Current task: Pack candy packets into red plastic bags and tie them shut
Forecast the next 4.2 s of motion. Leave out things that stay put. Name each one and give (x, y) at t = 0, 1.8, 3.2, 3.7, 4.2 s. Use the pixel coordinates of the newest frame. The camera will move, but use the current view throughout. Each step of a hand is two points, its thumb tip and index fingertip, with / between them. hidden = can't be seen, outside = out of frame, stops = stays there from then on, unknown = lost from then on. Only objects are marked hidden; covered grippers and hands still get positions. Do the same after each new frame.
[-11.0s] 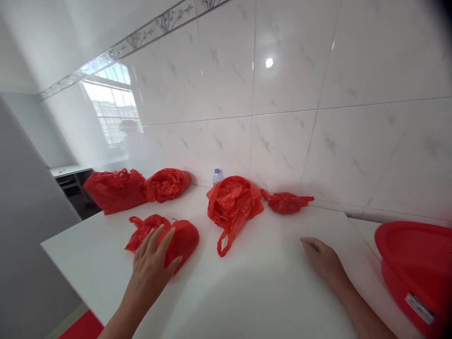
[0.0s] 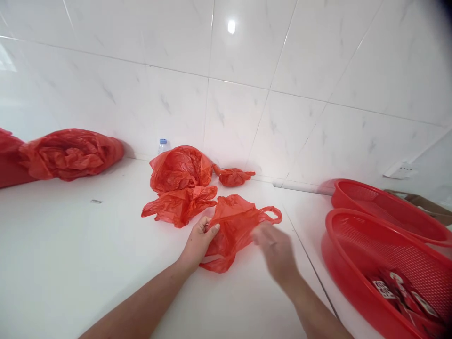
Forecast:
red plastic bag with handles: (233, 231) (247, 239) (245, 247) (251, 241) (264, 238)
right hand: (260, 231)/(260, 243) (248, 225)/(250, 224) (263, 224)/(260, 224) (243, 234)/(247, 220) (243, 233)/(234, 225)

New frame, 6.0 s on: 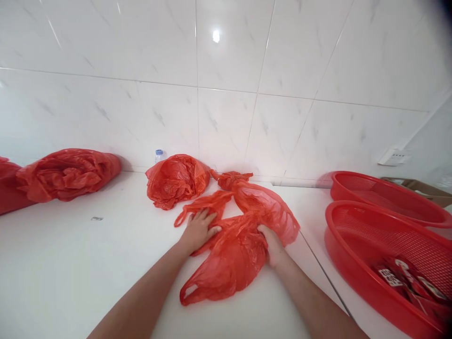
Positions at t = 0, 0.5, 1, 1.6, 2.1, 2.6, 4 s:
red plastic bag with handles: (268, 209) (268, 209) (268, 209) (268, 209) (268, 209) (268, 209) (272, 284)
crumpled red plastic bag: (227, 254) (236, 258) (196, 217) (202, 200) (210, 193) (216, 186) (221, 187)
left hand: (220, 227)/(218, 214) (234, 269)/(237, 226) (194, 219)/(206, 213) (213, 206)/(208, 198) (220, 190)/(215, 187) (227, 179)/(224, 179) (219, 265)/(235, 275)
right hand: (254, 229)/(255, 232) (257, 221)/(252, 228) (261, 223)/(267, 212) (259, 228)/(257, 225) (257, 227)/(254, 228) (260, 220)/(255, 219) (261, 251)/(258, 259)

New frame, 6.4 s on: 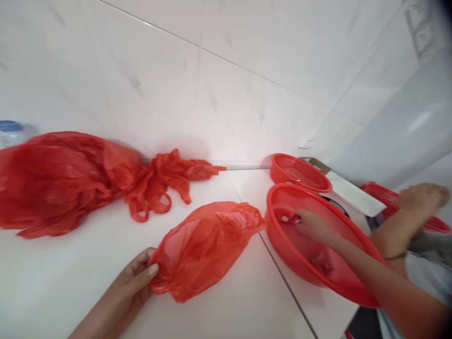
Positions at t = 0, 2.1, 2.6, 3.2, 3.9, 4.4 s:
red plastic bag with handles: (205, 247) (198, 244) (192, 251) (195, 248) (197, 244) (171, 226)
handful of red candy packets: hidden (194, 234) (194, 234) (194, 234) (196, 224) (164, 245)
handful of red candy packets: (322, 261) (288, 192) (212, 218) (202, 237) hidden hidden
left hand: (159, 264)/(161, 257) (159, 272)/(167, 260) (157, 277)/(162, 266) (145, 268)/(146, 254) (129, 223)/(118, 191) (7, 100)/outside

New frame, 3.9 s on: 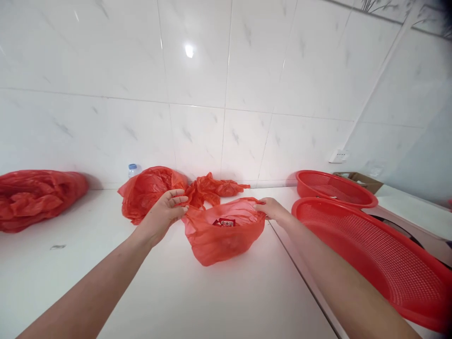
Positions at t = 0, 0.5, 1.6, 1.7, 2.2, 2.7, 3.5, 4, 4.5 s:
red plastic bag with handles: (225, 234) (209, 208) (204, 236) (205, 237) (212, 230) (212, 236) (215, 227) (214, 220) (212, 226)
handful of red candy packets: (225, 223) (205, 224) (206, 249) hidden hidden hidden hidden hidden hidden
left hand: (190, 206)/(184, 192) (169, 156)/(161, 144) (188, 250)/(182, 214) (191, 231)/(194, 215) (188, 209)/(195, 208) (207, 230)/(207, 233) (207, 228)/(203, 205) (187, 208)/(190, 202) (187, 209)/(188, 206)
right hand: (255, 204)/(258, 200) (266, 173)/(272, 175) unknown

